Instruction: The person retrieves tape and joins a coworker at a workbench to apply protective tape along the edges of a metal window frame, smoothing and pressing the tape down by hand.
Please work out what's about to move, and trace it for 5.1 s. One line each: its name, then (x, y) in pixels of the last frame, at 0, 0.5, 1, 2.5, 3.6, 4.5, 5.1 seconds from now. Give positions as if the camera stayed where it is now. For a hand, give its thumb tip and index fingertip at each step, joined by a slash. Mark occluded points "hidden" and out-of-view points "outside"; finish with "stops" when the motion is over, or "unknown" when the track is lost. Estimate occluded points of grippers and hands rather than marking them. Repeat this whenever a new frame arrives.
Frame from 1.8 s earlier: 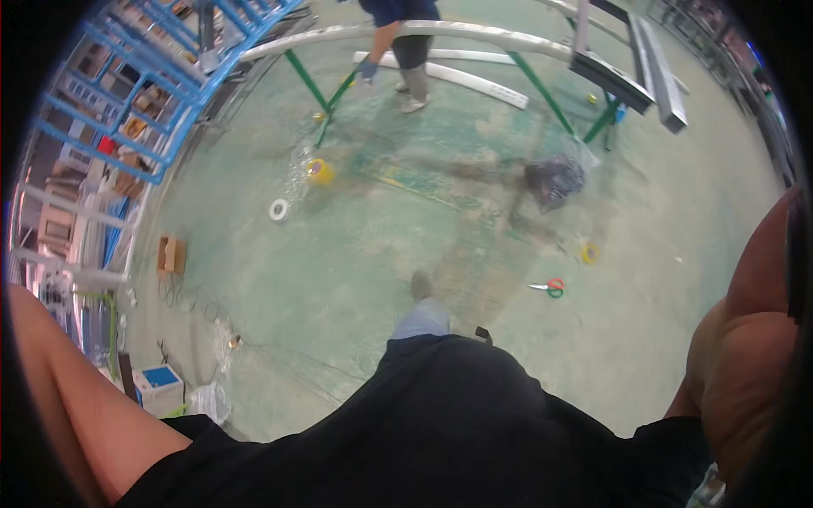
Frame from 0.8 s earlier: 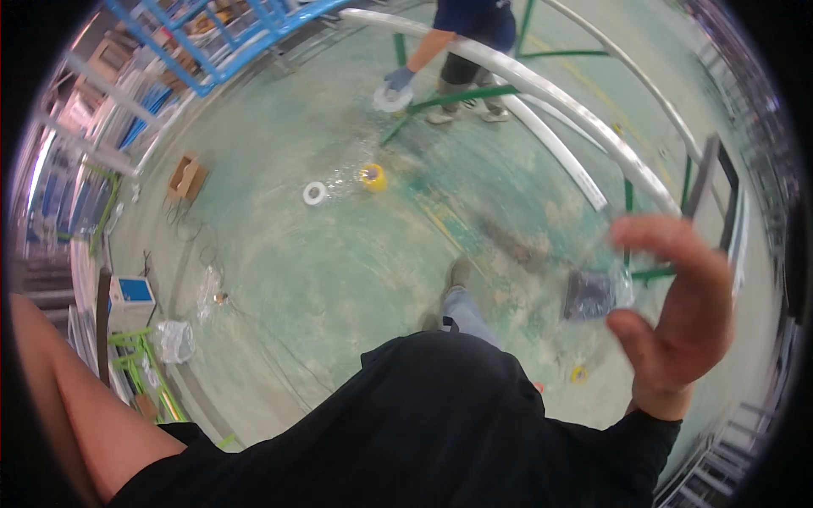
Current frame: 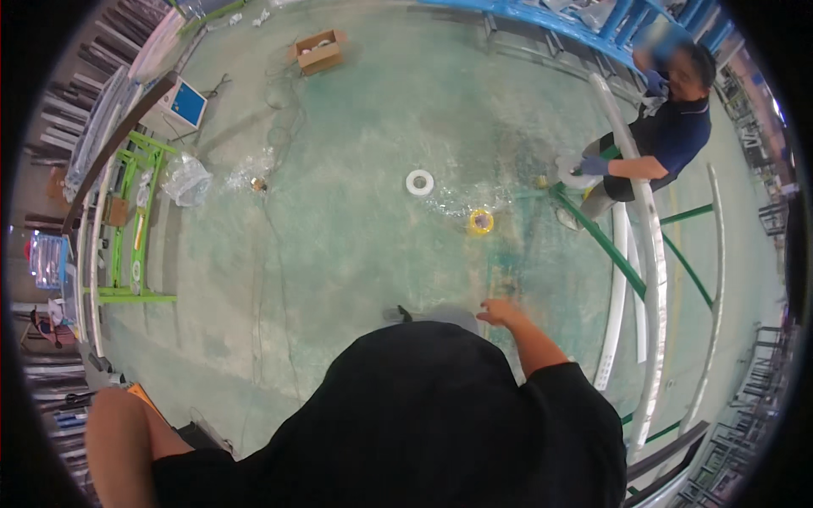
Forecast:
roll of white printed protective tape: (419, 182) (419, 182) (419, 182) hidden (259, 471) outside outside
left hand: (334, 424)/(331, 335) (308, 184)/(304, 162) (370, 187)/(365, 181) (337, 417)/(337, 420) (370, 383)/(377, 375) (459, 449)/(461, 436) (508, 451)/(503, 439)
right hand: (476, 319)/(483, 309) (421, 243)/(426, 242) (397, 206)/(404, 203) (336, 218)/(326, 197) (262, 460)/(260, 469) (363, 493)/(364, 497) outside

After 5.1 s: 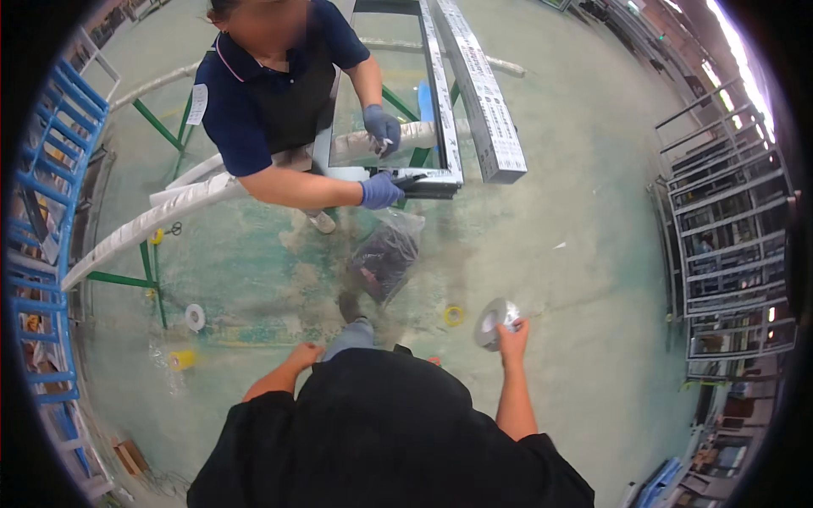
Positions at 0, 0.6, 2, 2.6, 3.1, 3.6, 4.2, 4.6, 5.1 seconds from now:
roll of white printed protective tape: (497, 324) (506, 249) (501, 107) stops
left hand: (326, 348)/(319, 349) (334, 299)/(326, 299) (361, 306)/(357, 311) (364, 306)/(359, 311) (367, 303)/(363, 308) (365, 305)/(361, 311) (366, 302)/(362, 309) stops
right hand: (499, 325)/(515, 321) (509, 264)/(524, 253) (485, 131)/(494, 107) (457, 177)/(455, 152) (447, 200)/(447, 168) (454, 195)/(455, 174) (461, 185)/(460, 184) (463, 186)/(464, 187) (459, 180)/(460, 181)

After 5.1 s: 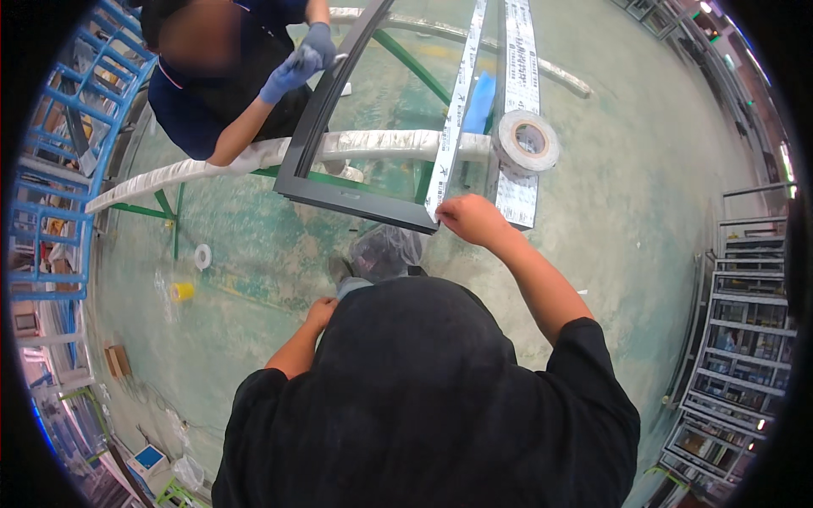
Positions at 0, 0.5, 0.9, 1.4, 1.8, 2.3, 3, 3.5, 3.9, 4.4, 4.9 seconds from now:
strip of white printed protective film: (460, 94) (460, 94) (460, 94) (460, 94) (460, 94) (480, 36) (751, 169) (575, 306) (541, 308) (496, 309) hidden
left hand: (337, 300)/(336, 302) (338, 300)/(337, 301) (336, 300)/(336, 302) (315, 269)/(296, 253) (356, 178)/(336, 154) (371, 179)/(355, 185) (366, 184)/(351, 190) (360, 245)/(337, 213) (347, 254)/(337, 243) (360, 248)/(354, 238) (358, 255)/(351, 244)
right hand: (444, 218)/(447, 218) (446, 226)/(448, 226) (440, 217)/(444, 215) (443, 205)/(443, 203) (438, 192)/(439, 182) (544, 5)/outside unknown

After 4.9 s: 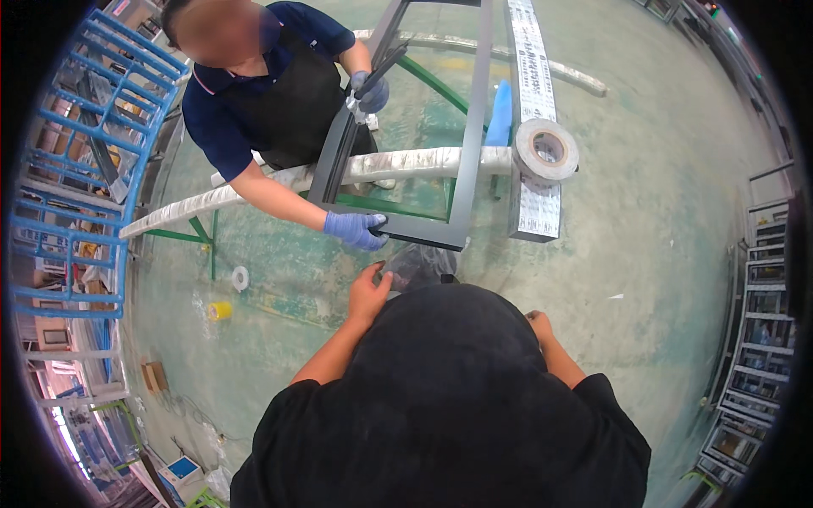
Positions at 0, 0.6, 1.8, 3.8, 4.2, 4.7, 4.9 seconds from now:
strip of white printed protective film: hidden hidden hidden (443, 247) (477, 273) (480, 263) (473, 268)
left hand: (388, 274)/(381, 264) (391, 278)/(383, 265) (363, 313)/(352, 313) (449, 238)/(449, 213) (474, 288)/(491, 257) (473, 275)/(474, 233) (466, 265)/(466, 223)
right hand: (521, 317)/(524, 318) (512, 326)/(516, 327) (512, 330)/(517, 330) (464, 287)/(471, 274) (481, 271)/(476, 262) (476, 261)/(473, 246) (470, 263)/(468, 236)

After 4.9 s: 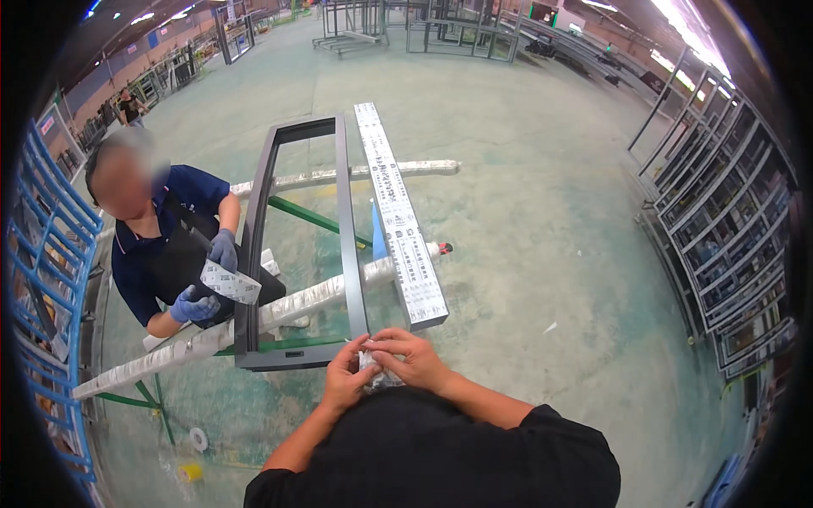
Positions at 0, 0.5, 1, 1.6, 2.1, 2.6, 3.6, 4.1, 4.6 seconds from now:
strip of white printed protective film: (375, 366) (372, 365) (356, 360) (322, 344) (311, 339) (340, 369) (356, 346) (350, 339) (348, 346)
left hand: (378, 367)/(366, 334) (363, 364)/(362, 341) (341, 360)/(346, 345) (295, 349)/(303, 331) (295, 345)/(285, 330) (318, 367)/(339, 350) (354, 350)/(344, 325) (345, 346)/(335, 329) (336, 354)/(333, 330)
right hand: (377, 363)/(368, 344) (376, 377)/(370, 339) (371, 386)/(366, 331) (382, 355)/(385, 362) (407, 341)/(415, 353) (390, 350)/(398, 362) (390, 362)/(384, 359) (389, 366)/(383, 356) (381, 389)/(368, 382)

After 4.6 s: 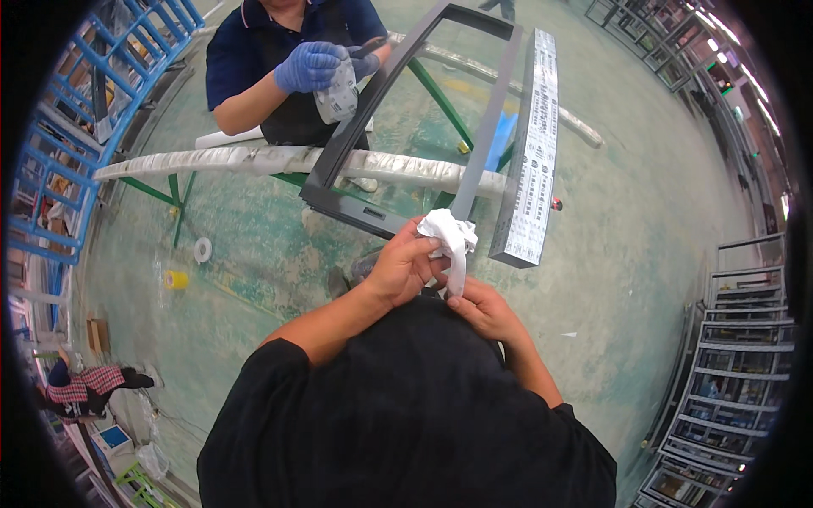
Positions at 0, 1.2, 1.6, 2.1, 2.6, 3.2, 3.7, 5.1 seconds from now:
strip of white printed protective film: (448, 237) (458, 279) (468, 274) (483, 234) (476, 298) (470, 218) (499, 230) (444, 196)
left hand: (434, 239)/(440, 213) (449, 286)/(460, 260) (455, 280)/(456, 253) (475, 242)/(464, 205) (463, 293)/(485, 272) (455, 245)/(462, 214) (475, 261)/(488, 231) (436, 215)/(427, 183)
right hand: (453, 299)/(441, 285) (492, 275)/(492, 256) (495, 286)/(503, 273) (458, 315)/(459, 302) (488, 326)/(496, 303) (494, 280)/(483, 266) (497, 266)/(541, 219) (483, 274)/(484, 258)

